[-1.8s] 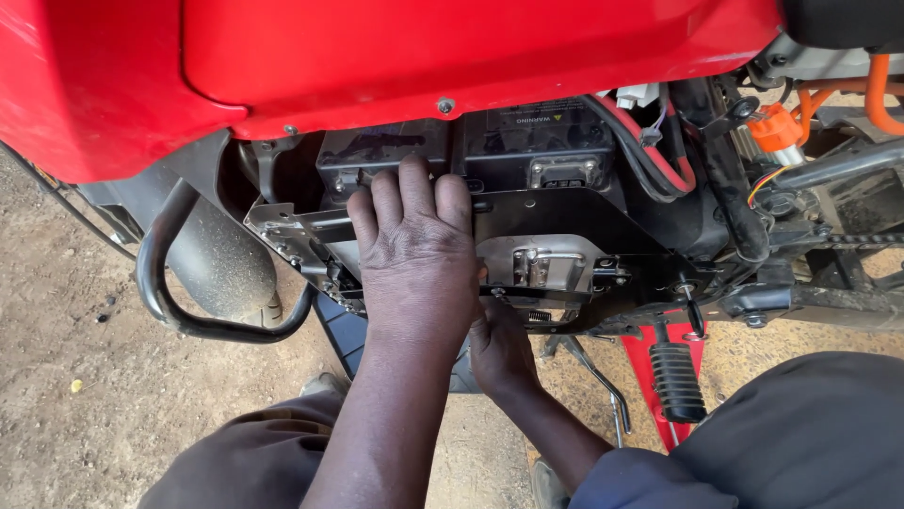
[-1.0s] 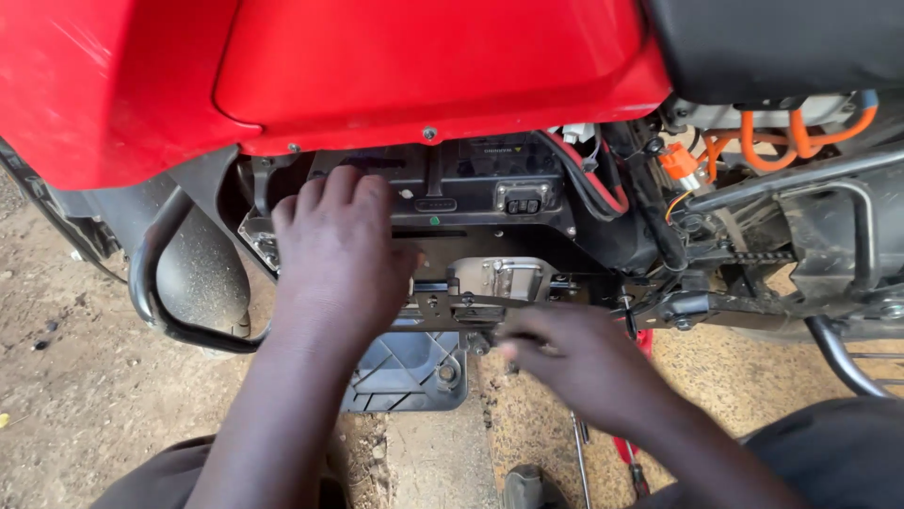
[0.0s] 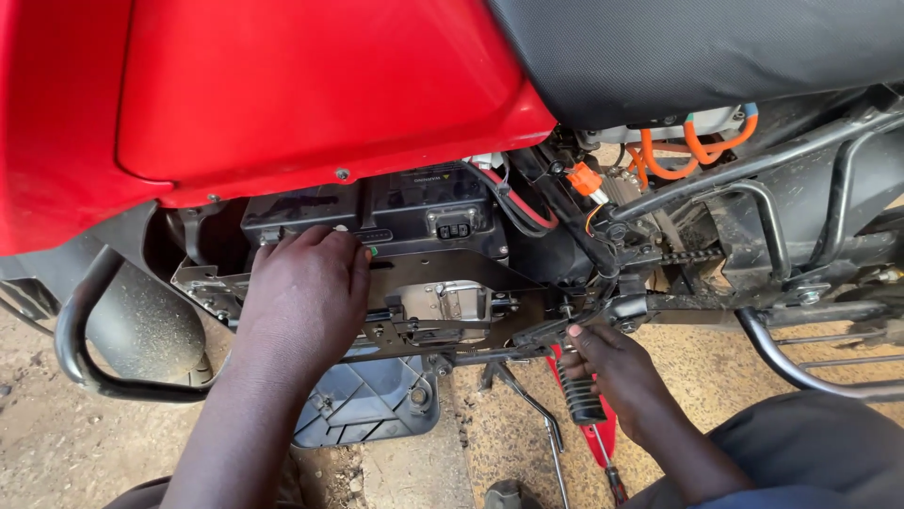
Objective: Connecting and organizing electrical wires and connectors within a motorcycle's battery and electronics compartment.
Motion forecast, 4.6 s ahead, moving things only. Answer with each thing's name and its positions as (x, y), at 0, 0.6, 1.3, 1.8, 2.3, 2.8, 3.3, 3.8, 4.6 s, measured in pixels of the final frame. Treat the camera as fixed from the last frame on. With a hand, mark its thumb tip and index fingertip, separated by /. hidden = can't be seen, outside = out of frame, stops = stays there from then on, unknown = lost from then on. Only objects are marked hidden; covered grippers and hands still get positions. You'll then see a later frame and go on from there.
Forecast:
black metal battery retaining door: (384, 300) (384, 302) (402, 324) (390, 302) (382, 300) (403, 285) (396, 286) (390, 290) (386, 307)
metal locking pin with ring: (569, 317) (572, 322) (572, 355) (570, 327) (571, 325) (570, 322) (570, 307) (573, 308) (570, 316)
left hand: (362, 253)/(347, 275) (363, 256)/(345, 278) (396, 302)/(351, 303) (389, 267)/(367, 269) (522, 297)/(505, 241) (506, 260)/(510, 243) (508, 268)/(510, 257) (529, 302)/(523, 239) (387, 265)/(359, 260)
right hand: (574, 327)/(565, 341) (568, 346)/(582, 335) (562, 375)/(576, 378) (572, 348)/(583, 381) (564, 347)/(575, 358) (573, 328)/(554, 343) (564, 317)/(562, 343) (555, 315)/(558, 326) (568, 325)/(588, 300)

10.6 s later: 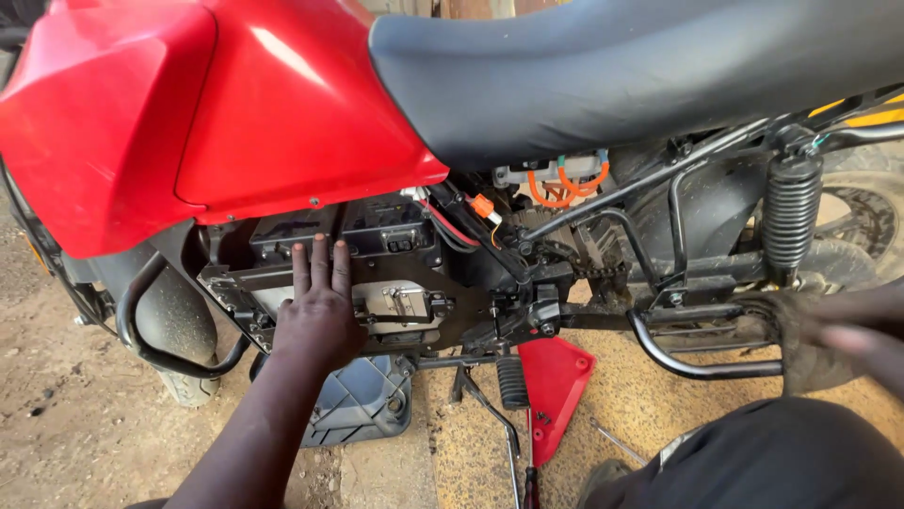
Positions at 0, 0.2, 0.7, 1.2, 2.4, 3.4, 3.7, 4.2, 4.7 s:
black metal battery retaining door: (353, 300) (344, 295) (344, 295) (344, 295) (341, 293) (340, 292) (343, 290) (334, 297) (337, 301)
left hand: (361, 325)/(337, 242) (339, 388)/(351, 314) (319, 453)/(319, 449) (354, 442)/(357, 428) (381, 332)/(373, 301) (411, 336)/(410, 292) (417, 336)/(415, 297) (393, 359)/(402, 334) (376, 355)/(386, 348)
right hand: (826, 328)/(805, 305) (595, 260)/(584, 259) (499, 244)/(517, 235) (501, 219)/(492, 201) (482, 252)/(474, 199) (427, 262)/(410, 219) (429, 257)/(414, 226) (438, 271)/(455, 285) (438, 261)/(450, 266)

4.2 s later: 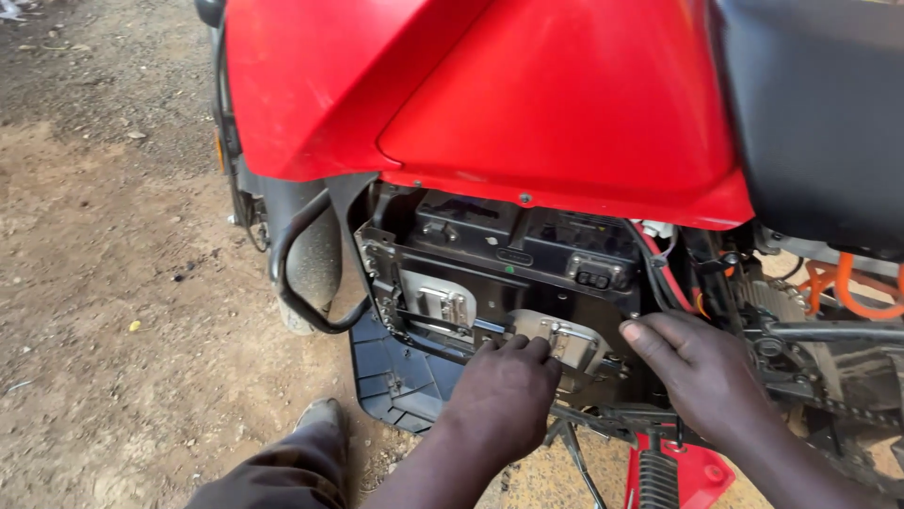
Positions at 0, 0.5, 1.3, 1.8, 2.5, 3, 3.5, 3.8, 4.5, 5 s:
left hand: (533, 414)/(549, 384) (517, 403)/(525, 394) (480, 282)/(485, 288) (481, 275)/(473, 287) (483, 273)/(501, 311) (483, 272)/(504, 297) (481, 271)/(485, 282) (481, 270)/(489, 283) (480, 270)/(510, 294) (480, 269)/(506, 286)
right hand: (628, 330)/(639, 353) (636, 320)/(632, 320) (637, 320)/(631, 337) (634, 328)/(656, 370) (631, 327)/(638, 360) (627, 328)/(645, 367) (615, 332)/(631, 358) (608, 348)/(642, 355) (610, 368)/(639, 354) (610, 369)/(646, 359)

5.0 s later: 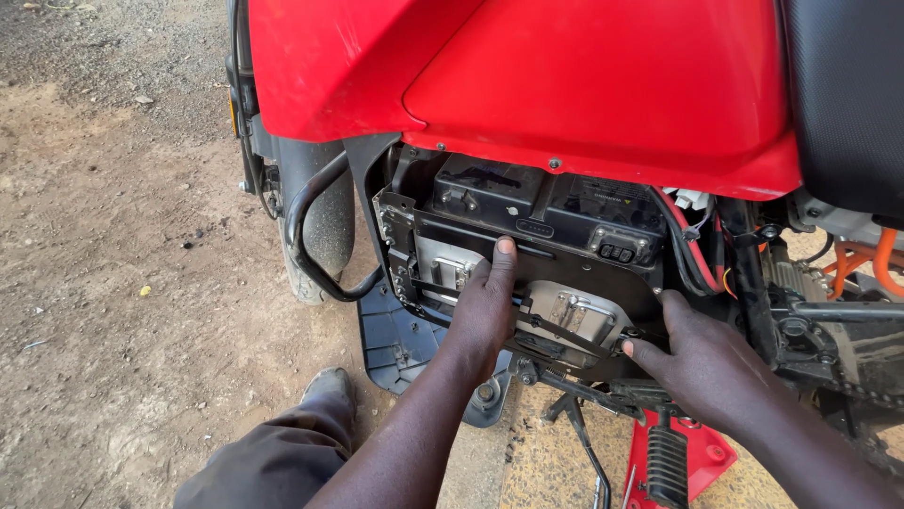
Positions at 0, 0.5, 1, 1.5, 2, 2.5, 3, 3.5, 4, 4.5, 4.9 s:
right hand: (628, 345)/(665, 337) (659, 392)/(659, 316) (667, 431)/(686, 339) (671, 429)/(689, 337) (672, 430)/(691, 335) (674, 429)/(694, 335) (674, 429)/(693, 336) (676, 431)/(693, 337) (671, 426)/(692, 338) (666, 382)/(684, 308) (625, 347)/(634, 273)

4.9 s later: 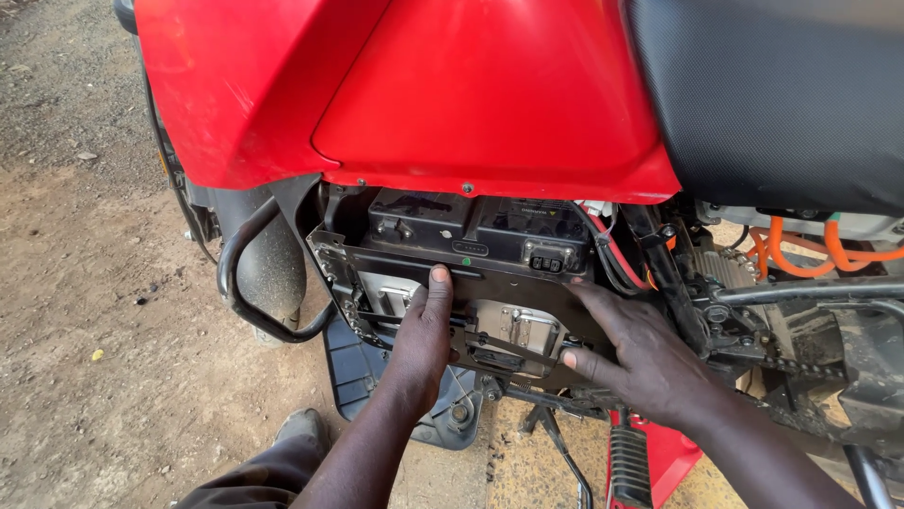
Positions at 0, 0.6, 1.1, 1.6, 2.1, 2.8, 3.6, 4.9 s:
left hand: (434, 266)/(460, 278) (448, 271)/(457, 277) (460, 260)/(454, 279) (459, 261)/(459, 279) (462, 260)/(457, 279) (450, 271)/(466, 278) (485, 357)/(485, 386) (531, 368)/(547, 305)
right hand: (567, 357)/(569, 282) (568, 336)/(590, 278) (563, 337)/(593, 258) (567, 368)/(561, 302) (574, 343)/(561, 276) (548, 327)/(599, 249) (562, 343)/(548, 279) (568, 350)/(580, 310)

